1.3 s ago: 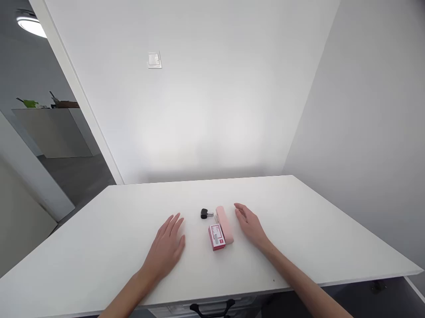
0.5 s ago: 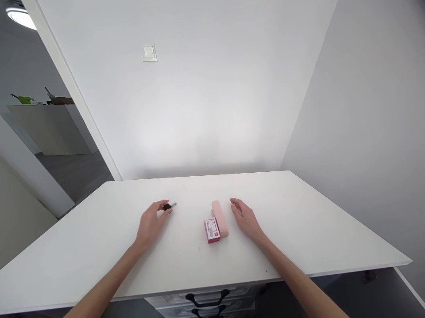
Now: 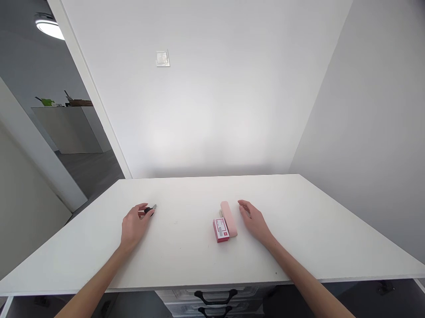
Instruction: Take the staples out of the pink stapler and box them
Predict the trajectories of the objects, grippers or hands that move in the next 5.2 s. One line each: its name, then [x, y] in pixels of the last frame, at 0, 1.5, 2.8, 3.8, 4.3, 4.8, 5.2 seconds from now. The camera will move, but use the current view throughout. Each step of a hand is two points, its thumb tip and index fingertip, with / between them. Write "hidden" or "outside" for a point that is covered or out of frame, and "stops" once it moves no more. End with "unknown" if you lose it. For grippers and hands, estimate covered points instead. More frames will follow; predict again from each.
red and white staple box: [222, 239] [165, 221] hidden [142, 234] stops
red and white staple box: [221, 228] [173, 215] [168, 220] [161, 215] stops
red and white staple box: [222, 235] [168, 218] [158, 225] [152, 223] stops
left hand: [152, 209]/[147, 206] [176, 224]/[162, 206] [166, 239]/[173, 224] [194, 231]/[197, 219] [221, 224]/[223, 221] [223, 228]/[223, 227] [228, 228]/[226, 228]
right hand: [241, 207]/[238, 202] [242, 208]/[238, 204] [243, 210]/[239, 206] [232, 220]/[228, 213] [234, 225]/[228, 220] [230, 224]/[230, 222] [232, 220]/[229, 217]

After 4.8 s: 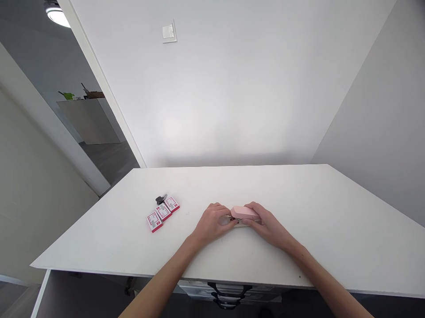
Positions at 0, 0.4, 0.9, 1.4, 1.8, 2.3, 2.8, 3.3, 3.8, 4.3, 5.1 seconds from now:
pink stapler: [244, 215] [248, 213] [249, 212] [249, 213] [249, 213] [247, 215] [246, 213] [219, 202] [179, 194] stops
red and white staple box: [155, 221] [155, 221] [155, 221] [155, 221] [155, 221] [155, 221] [155, 221] [155, 221] [155, 221] [155, 221] [152, 235]
strip of metal staples: hidden hidden hidden hidden hidden [230, 213] [196, 224] [188, 212] [186, 212] [190, 214] [209, 227]
left hand: [237, 221]/[237, 220] [242, 222]/[240, 221] [247, 225]/[246, 216] [246, 223]/[245, 221] [246, 222]/[243, 224] [228, 213]/[226, 209] [194, 224]/[195, 218] [185, 215]/[185, 210] [184, 214]/[182, 208] [188, 217]/[186, 210] [156, 244]/[150, 228]
right hand: [245, 218]/[244, 216] [248, 214]/[244, 210] [250, 214]/[244, 210] [249, 215]/[243, 210] [248, 215]/[244, 210] [249, 215]/[244, 210] [246, 216]/[244, 212] [222, 207]/[221, 192] [197, 204]/[195, 207] [192, 215]/[193, 217] [212, 228]/[213, 230]

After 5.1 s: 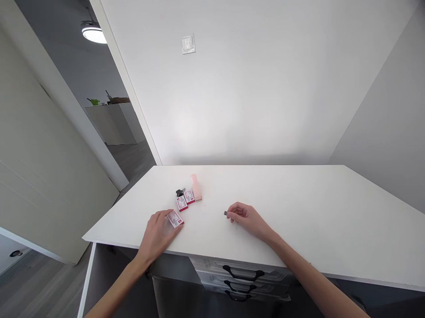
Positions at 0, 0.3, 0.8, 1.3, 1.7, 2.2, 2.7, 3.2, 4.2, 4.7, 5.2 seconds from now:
red and white staple box: [175, 219] [210, 223] [226, 215] [223, 210] [224, 212] [227, 215] [232, 222] [243, 234] [242, 238] [243, 236] [228, 227]
strip of metal staples: [226, 213] [236, 218] [240, 215] [240, 214] [239, 217] [241, 219] [240, 212] [235, 222] hidden hidden hidden
left hand: [180, 224]/[174, 212] [214, 232]/[211, 214] [237, 226]/[230, 209] [229, 215]/[224, 207] [230, 216]/[225, 207] [234, 221]/[228, 211] [226, 214]/[222, 208] [232, 217]/[235, 210] [237, 226]/[240, 217] [245, 247]/[242, 214] [229, 235]/[225, 223]
right hand: [228, 213]/[229, 216] [239, 217]/[238, 220] [242, 214]/[241, 217] [243, 214]/[242, 216] [242, 217]/[241, 220] [241, 217]/[240, 219] [243, 212]/[242, 214] [237, 220]/[236, 222] [240, 217]/[236, 218] [244, 212]/[239, 214] [247, 209]/[244, 213]

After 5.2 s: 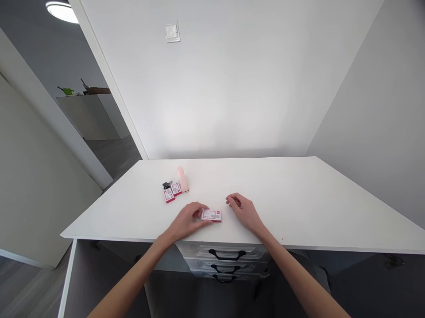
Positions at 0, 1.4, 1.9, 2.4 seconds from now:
red and white staple box: [211, 216] [166, 208] stops
left hand: [212, 221]/[209, 212] [161, 217]/[151, 225] stops

